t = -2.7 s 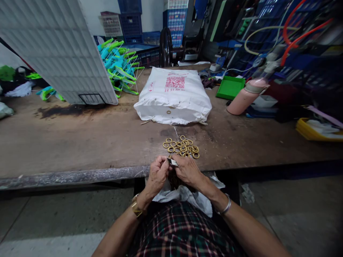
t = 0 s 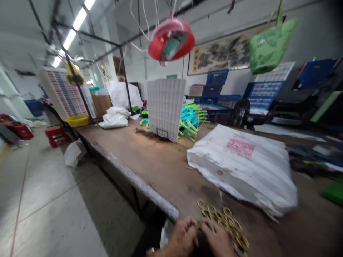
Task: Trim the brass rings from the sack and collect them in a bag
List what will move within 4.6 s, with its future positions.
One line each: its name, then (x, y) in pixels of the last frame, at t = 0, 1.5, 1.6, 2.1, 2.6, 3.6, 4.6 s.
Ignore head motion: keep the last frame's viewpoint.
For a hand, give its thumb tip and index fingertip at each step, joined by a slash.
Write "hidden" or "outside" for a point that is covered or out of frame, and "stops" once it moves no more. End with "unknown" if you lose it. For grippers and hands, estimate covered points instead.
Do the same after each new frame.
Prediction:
white-handled trimming knife: (210, 226) (190, 227) (199, 221) (196, 196) (195, 196) (202, 192) (201, 197)
handful of brass rings: hidden hidden hidden (169, 229) (174, 223) (173, 216) (178, 205)
brass ring: hidden (183, 229) (186, 239) hidden hidden hidden hidden
brass ring: hidden hidden hidden hidden hidden (196, 197) (192, 204)
left hand: (200, 222)/(199, 231) (182, 229)/(178, 241) (182, 232)/(179, 244) (178, 219)/(180, 219) (180, 209)/(179, 214) (181, 199)/(179, 207) (187, 207)/(188, 200)
right hand: (200, 221)/(200, 227) (196, 238)/(192, 230) (204, 231)/(200, 224) (199, 200)/(200, 199) (203, 202)/(200, 199) (207, 200)/(202, 192) (194, 200)/(193, 204)

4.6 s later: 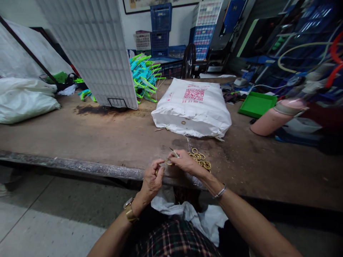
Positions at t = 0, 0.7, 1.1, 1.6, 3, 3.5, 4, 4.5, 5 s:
white-handled trimming knife: (175, 153) (178, 166) (178, 172) (175, 175) (183, 160) (179, 169) (179, 169) (175, 175) (182, 170)
handful of brass rings: (156, 172) hidden hidden hidden (164, 181) hidden hidden hidden (167, 196)
brass ring: (169, 163) (170, 173) (173, 172) (171, 175) hidden hidden hidden hidden hidden
brass ring: hidden (182, 161) (182, 161) (182, 161) (178, 163) (171, 173) (172, 173) (171, 176) (179, 193)
left hand: (165, 169)/(165, 162) (171, 172)/(170, 177) (173, 172)/(170, 177) (172, 173)/(169, 179) (169, 168)/(170, 170) (170, 168)/(169, 172) (172, 173)/(171, 177) (171, 172)/(170, 179) (178, 192)/(176, 199)
right hand: (170, 159)/(169, 162) (170, 169)/(174, 176) (178, 174)/(175, 177) (180, 179)/(174, 175) (180, 162)/(181, 164) (172, 169)/(177, 176) (172, 168)/(176, 176) (179, 179)/(174, 177) (187, 175)/(183, 172)

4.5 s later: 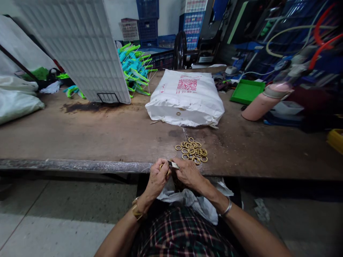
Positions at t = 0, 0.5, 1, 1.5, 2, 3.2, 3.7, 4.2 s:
white-handled trimming knife: (174, 165) (180, 159) (203, 159) (199, 162) (198, 158) (186, 155) (184, 154) (179, 160)
brass ring: (170, 165) (180, 179) hidden hidden hidden hidden hidden hidden
brass ring: (196, 161) (196, 161) (196, 161) (196, 161) (195, 160) (180, 160) (177, 158) (176, 159)
left hand: (170, 161)/(169, 168) (178, 179)/(176, 186) (179, 180)/(177, 180) (179, 179)/(178, 181) (191, 176)/(189, 185) (180, 157)/(178, 161) (177, 157)/(175, 162) (175, 157)/(173, 161)
right hand: (178, 168)/(173, 167) (185, 163)/(181, 161) (200, 160)/(197, 158) (197, 162)/(195, 156) (197, 160)/(196, 158) (180, 154)/(183, 160) (179, 154)/(179, 159) (180, 163)/(177, 163)

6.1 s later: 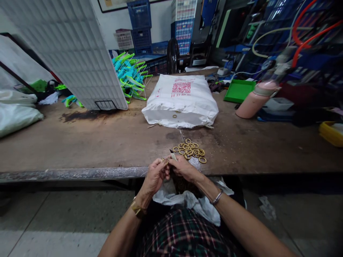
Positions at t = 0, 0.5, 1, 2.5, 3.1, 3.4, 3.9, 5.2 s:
white-handled trimming knife: (173, 155) (174, 157) (174, 160) (174, 154) (172, 155) (172, 156) (173, 164) (181, 156)
brass ring: (165, 162) (165, 163) (165, 164) (166, 163) (165, 163) (166, 166) (164, 166) (174, 164)
left hand: (167, 162)/(165, 166) (166, 163)/(161, 161) (165, 162)/(163, 164) (167, 163)/(166, 167) (164, 162)/(166, 167) (165, 164)/(165, 168) (162, 162)/(164, 166) (174, 163)/(173, 166)
right hand: (166, 160)/(166, 163) (167, 160)/(167, 163) (167, 161)/(166, 163) (166, 159)/(169, 162) (166, 159)/(168, 166) (166, 159)/(169, 166) (165, 165)/(163, 165) (174, 158)/(176, 165)

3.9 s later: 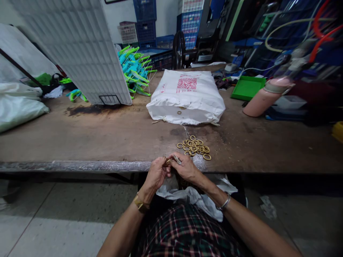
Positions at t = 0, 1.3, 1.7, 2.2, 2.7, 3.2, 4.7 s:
white-handled trimming knife: (177, 159) (186, 152) (185, 154) (179, 162) (176, 156) (178, 143) (180, 153)
brass ring: (169, 161) (178, 159) (178, 159) (176, 160) (176, 163) (165, 164) hidden
brass ring: (180, 146) (180, 146) (180, 146) (180, 146) (180, 146) hidden (172, 161)
left hand: (167, 157)/(168, 162) (179, 158)/(178, 162) (179, 159)/(177, 164) (176, 159)/(175, 163) (175, 164)/(174, 168) (166, 160)/(165, 162) (175, 159)/(174, 162)
right hand: (170, 160)/(168, 161) (179, 153)/(181, 161) (178, 154)/(179, 161) (181, 165)/(178, 167) (180, 161)/(177, 159) (180, 145)/(180, 144) (174, 155)/(176, 161)

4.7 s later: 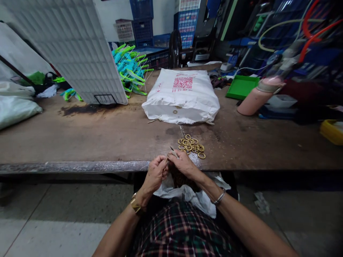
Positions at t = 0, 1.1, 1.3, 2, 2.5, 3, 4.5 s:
white-handled trimming knife: (175, 152) (172, 158) (184, 157) (202, 156) (187, 158) (185, 161) (183, 157)
brass ring: (202, 155) (202, 155) (202, 155) (188, 162) (177, 167) (176, 166) hidden
small bunch of brass rings: hidden hidden (162, 173) (172, 179) hidden hidden (167, 179)
left hand: (169, 158)/(168, 162) (168, 164)/(165, 167) (166, 161)/(165, 167) (179, 168)/(176, 170) (177, 168)/(179, 166) (177, 165)/(175, 169) (172, 167)/(172, 173)
right hand: (169, 154)/(171, 160) (176, 163)/(172, 161) (187, 159)/(184, 158) (201, 157)/(201, 155) (179, 162)/(179, 162) (177, 161)/(180, 170) (185, 161)/(183, 158)

